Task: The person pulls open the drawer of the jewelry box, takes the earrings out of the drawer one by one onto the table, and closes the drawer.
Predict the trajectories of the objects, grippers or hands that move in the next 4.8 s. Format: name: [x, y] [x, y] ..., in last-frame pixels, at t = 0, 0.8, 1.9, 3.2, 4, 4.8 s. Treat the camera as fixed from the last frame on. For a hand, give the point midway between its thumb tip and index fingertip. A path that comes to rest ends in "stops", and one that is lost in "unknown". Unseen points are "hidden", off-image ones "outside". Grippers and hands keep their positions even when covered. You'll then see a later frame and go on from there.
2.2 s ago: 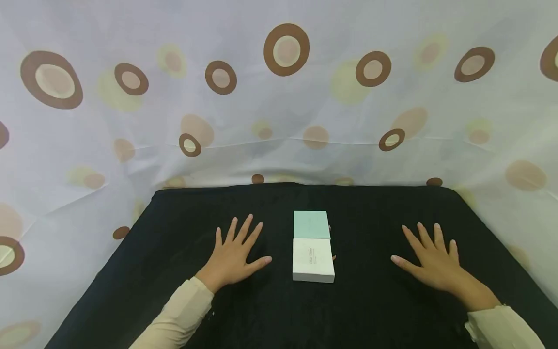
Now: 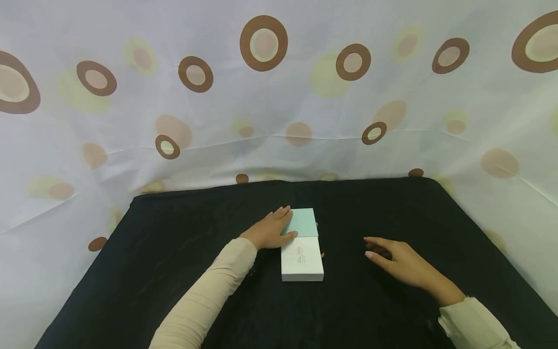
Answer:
right hand: [367, 242] [333, 217] [322, 221] [327, 221] [336, 221] [344, 221]

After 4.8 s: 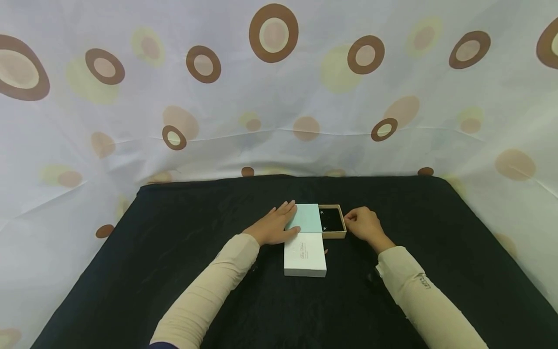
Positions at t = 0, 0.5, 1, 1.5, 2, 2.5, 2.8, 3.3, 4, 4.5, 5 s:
right hand: [349, 219] [352, 218] [353, 219] [354, 219] [354, 219] [353, 208] [340, 206] [334, 213] stops

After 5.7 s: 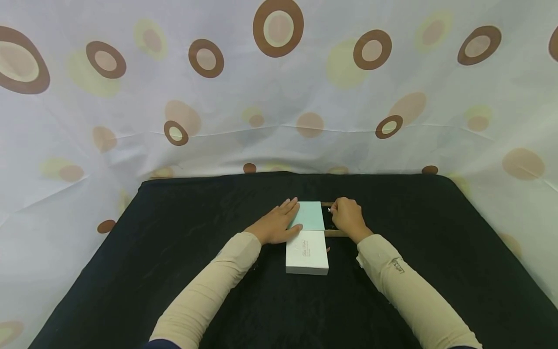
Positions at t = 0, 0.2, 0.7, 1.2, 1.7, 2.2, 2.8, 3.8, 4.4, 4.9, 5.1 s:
small silver earring: [330, 209] [329, 209] [332, 208] [347, 203] [359, 211] [358, 218] [359, 219] [359, 219] [359, 219] hidden hidden
right hand: [336, 210] [336, 209] [338, 206] [353, 202] [365, 211] [364, 218] [364, 218] [367, 219] [372, 222] [359, 217] [349, 219]

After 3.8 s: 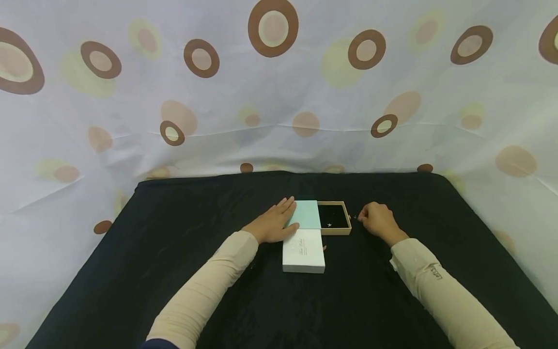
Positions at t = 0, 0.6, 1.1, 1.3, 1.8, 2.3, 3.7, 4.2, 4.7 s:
right hand: [363, 217] [368, 220] [355, 216] [345, 217] [337, 220] stops

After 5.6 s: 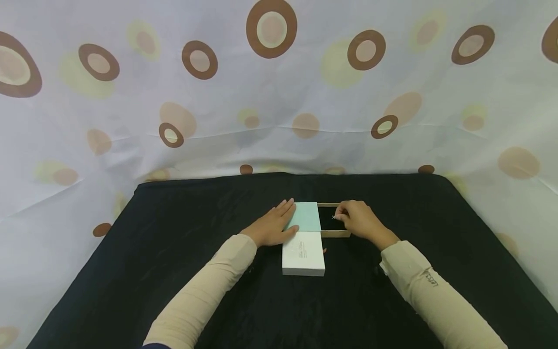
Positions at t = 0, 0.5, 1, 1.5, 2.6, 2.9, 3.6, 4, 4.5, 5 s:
small silver earring: [334, 217] [348, 214] [363, 216] stops
right hand: [340, 215] [353, 213] [370, 214] [368, 216] [367, 217] [367, 217] [365, 214] [356, 218] stops

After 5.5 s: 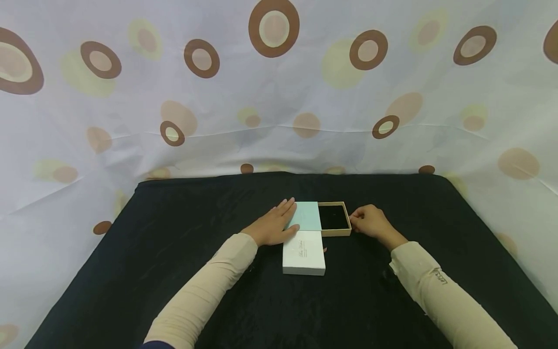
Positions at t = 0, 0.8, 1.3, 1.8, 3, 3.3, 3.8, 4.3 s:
tan jewelry box drawer with black lining: [334, 218] [330, 219] [327, 219] [323, 219] hidden hidden hidden hidden
right hand: [354, 219] [348, 221] [342, 220] [332, 220] stops

